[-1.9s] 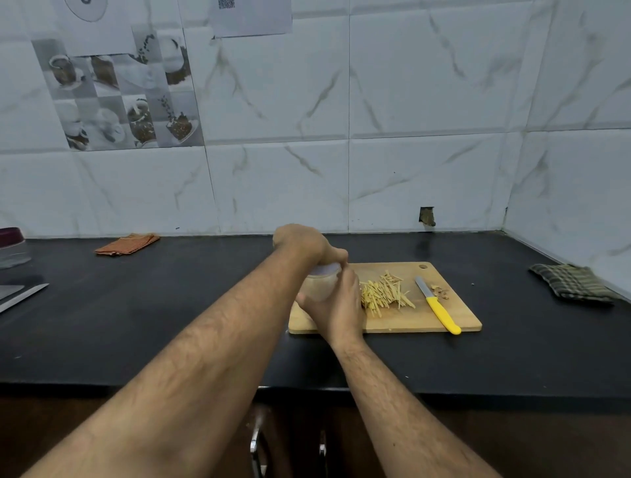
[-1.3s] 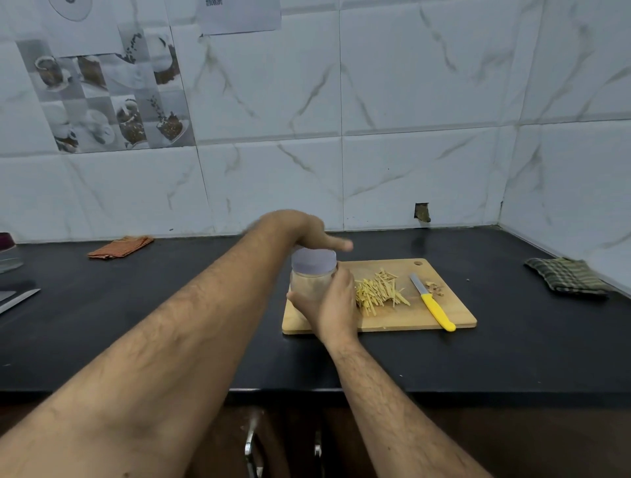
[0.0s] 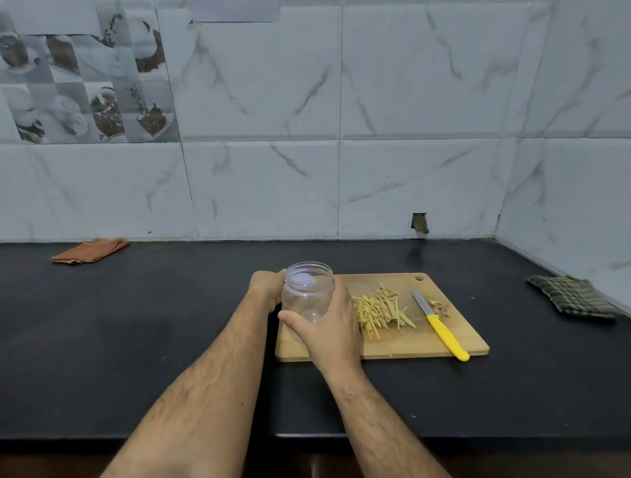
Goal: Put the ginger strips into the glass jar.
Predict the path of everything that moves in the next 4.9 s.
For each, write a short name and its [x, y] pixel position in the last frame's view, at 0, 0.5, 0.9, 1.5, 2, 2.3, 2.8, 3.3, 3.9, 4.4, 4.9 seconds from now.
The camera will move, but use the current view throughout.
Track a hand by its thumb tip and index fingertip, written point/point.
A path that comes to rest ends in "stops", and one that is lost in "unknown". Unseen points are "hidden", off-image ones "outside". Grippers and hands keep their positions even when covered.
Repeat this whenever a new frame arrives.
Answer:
clear glass jar: [308, 293] [311, 303] [315, 317] [315, 317] [315, 317] [315, 317] [315, 317] [315, 317] [334, 297] [348, 291] [341, 287]
lavender jar lid: [302, 282] [302, 284] [307, 294] stops
bunch of ginger strips: [380, 311] [380, 311] [380, 311] [387, 311] [387, 312] [383, 317] [374, 321] [370, 319] [372, 303] [371, 253] [349, 268]
left hand: [287, 279]/[285, 284] [281, 283]/[281, 288] [301, 275]/[309, 282] [357, 321]/[355, 317] [359, 321]/[361, 308] [350, 318]/[351, 314] [347, 320]/[352, 321] [323, 304]/[258, 285] [352, 302]/[305, 263] [358, 304]/[325, 256] [358, 301]/[327, 252]
right hand: [279, 313]/[332, 274] [276, 315]/[339, 276] [391, 288]/[391, 278] [400, 295]/[397, 301] [398, 293]/[385, 298] [356, 303]/[381, 308] [342, 322]/[373, 316] [367, 318]/[372, 315] [379, 300]/[379, 297] [372, 262]/[370, 253] [345, 280]/[351, 272]

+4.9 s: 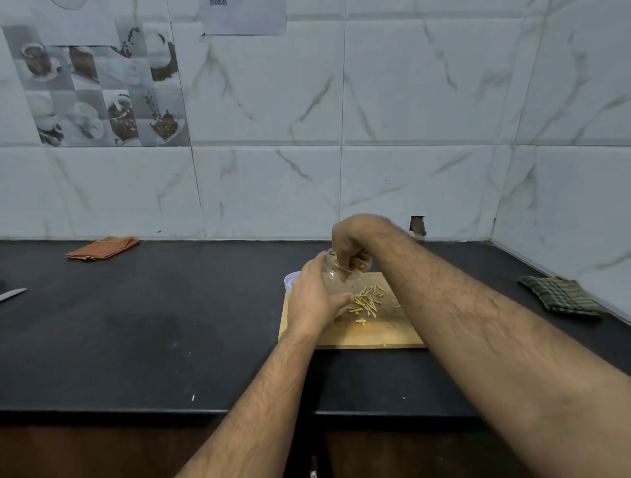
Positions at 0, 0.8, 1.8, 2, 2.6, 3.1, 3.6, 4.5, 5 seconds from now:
clear glass jar: [337, 277] [328, 282] [311, 283] [312, 286] [312, 289] stops
bunch of ginger strips: [347, 264] [334, 305] [319, 296] [317, 296] [318, 298] [317, 296] [317, 297] stops
left hand: [355, 295]/[327, 249] [344, 293]/[313, 258] [331, 291]/[289, 262] [330, 291]/[290, 261] [330, 290]/[288, 262] [330, 291]/[288, 262] [329, 290]/[288, 263] [332, 293]/[290, 263] [334, 294]/[292, 261]
right hand: [343, 276]/[349, 268] [364, 247]/[359, 250] [340, 292]/[339, 297] [350, 300]/[354, 312] [381, 297]/[375, 304] [363, 306]/[361, 312] [384, 301]/[375, 313] [366, 315]/[365, 312] [375, 273]/[374, 274]

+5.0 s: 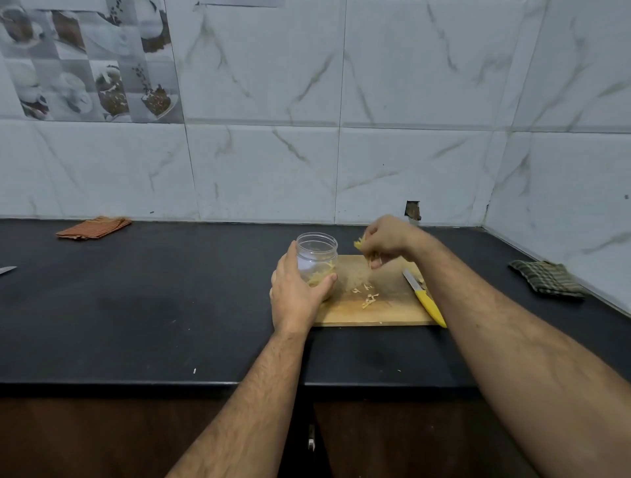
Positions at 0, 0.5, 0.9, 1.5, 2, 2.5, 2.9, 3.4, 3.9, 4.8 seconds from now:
right hand: [373, 254]/[373, 254] [323, 242]/[321, 239] [344, 214]/[334, 221] [361, 290]/[359, 297] [369, 308]/[359, 297] [365, 294]/[363, 298] [374, 294]/[371, 291] [330, 229]/[318, 232] [336, 223]/[321, 225] [364, 270]/[365, 275]

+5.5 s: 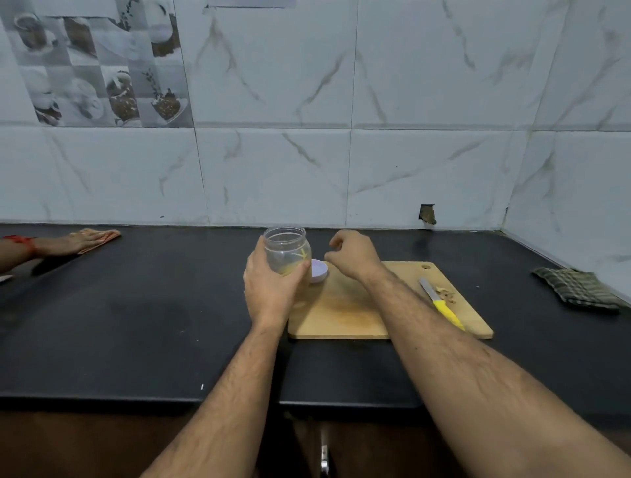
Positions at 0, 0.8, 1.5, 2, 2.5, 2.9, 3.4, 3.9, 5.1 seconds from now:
clear glass jar: [287, 255] [313, 267] [323, 276] stops
lavender jar lid: [315, 270] [349, 283] [356, 261] [320, 249] [320, 252] [321, 253] stops
bunch of ginger strips: [291, 267] [313, 275] [324, 287] [325, 290] [325, 291] [328, 292] [328, 294] [327, 291] [331, 300]
left hand: [308, 260]/[270, 234] [329, 274]/[293, 240] [343, 287]/[300, 251] [343, 287]/[296, 253] [343, 286]/[298, 253] stops
right hand: [333, 256]/[332, 249] [362, 277]/[366, 272] [380, 250]/[371, 245] [336, 253]/[316, 246] [311, 264]/[300, 239] [310, 267]/[301, 241] [301, 262]/[323, 255] [292, 242]/[335, 254] [296, 256]/[331, 244]

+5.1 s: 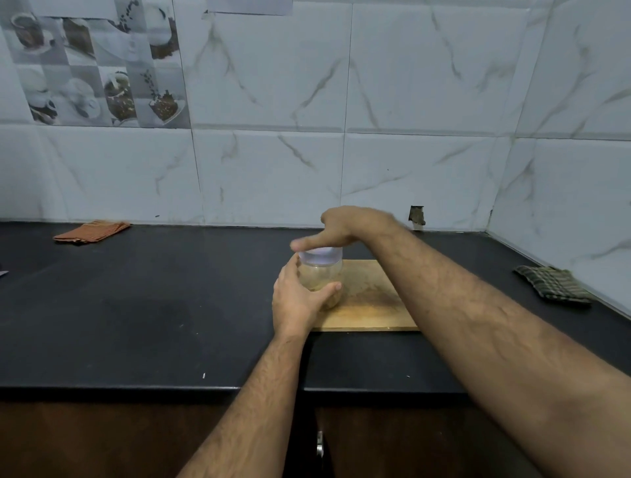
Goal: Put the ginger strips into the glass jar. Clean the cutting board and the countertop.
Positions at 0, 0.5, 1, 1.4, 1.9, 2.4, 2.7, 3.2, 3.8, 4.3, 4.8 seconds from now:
clear glass jar: [320, 276] [320, 276] [319, 276] [318, 276] [321, 276] [336, 237] stops
lavender jar lid: [320, 253] [319, 250] [318, 250] [318, 250] [323, 250] [338, 214] stops
bunch of ginger strips: [326, 295] [326, 295] [325, 297] [325, 296] [326, 299] [338, 252] [338, 241] stops
yellow-handled knife: hidden hidden hidden hidden hidden hidden hidden hidden [433, 304] [447, 285] [460, 276]
left hand: [339, 283]/[298, 252] [340, 283]/[297, 252] [339, 282]/[297, 253] [339, 282]/[296, 252] [343, 283]/[301, 248] [342, 237]/[333, 215] [340, 229]/[336, 212] [328, 228]/[316, 220] [310, 287]/[291, 291] [313, 283]/[288, 291] [294, 285]/[285, 290]
right hand: [294, 253]/[327, 242] [313, 255]/[318, 223] [312, 262]/[313, 222] [319, 264]/[315, 225] [330, 269]/[332, 249] [352, 239]/[350, 221] [350, 230]/[349, 217] [365, 231]/[369, 216] [421, 298]/[437, 297] [452, 291]/[459, 300] [459, 296]/[460, 302]

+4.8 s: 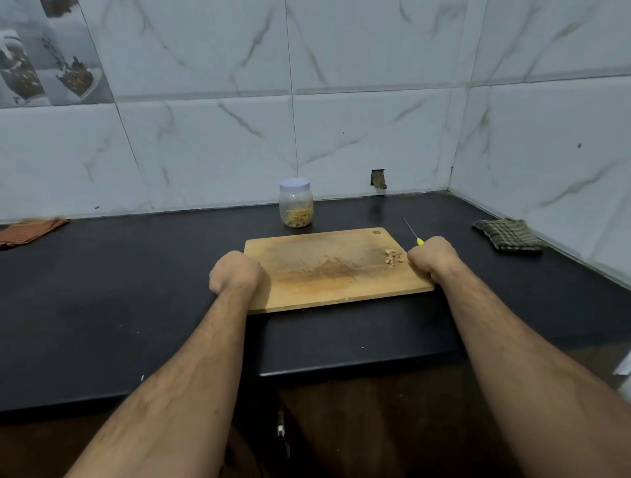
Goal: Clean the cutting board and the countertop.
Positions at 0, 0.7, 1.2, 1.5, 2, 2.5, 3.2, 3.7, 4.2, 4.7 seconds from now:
wooden cutting board: [332, 268] [341, 260] [368, 277] [412, 333] [524, 450] outside outside outside outside outside
yellow-handled knife: [417, 238] [433, 234] [479, 247] [584, 301] outside outside outside outside outside outside
small pile of ginger peel scraps: [393, 257] [407, 247] [451, 265] [542, 334] outside outside outside outside outside outside
left hand: [248, 266]/[240, 273] [269, 248]/[262, 260] [291, 264]/[289, 272] [306, 311]/[303, 319] [398, 407]/[392, 411] outside outside outside outside outside
right hand: [417, 258]/[419, 263] [429, 256]/[432, 258] [475, 273]/[473, 274] [572, 339]/[580, 342] outside outside outside outside outside outside

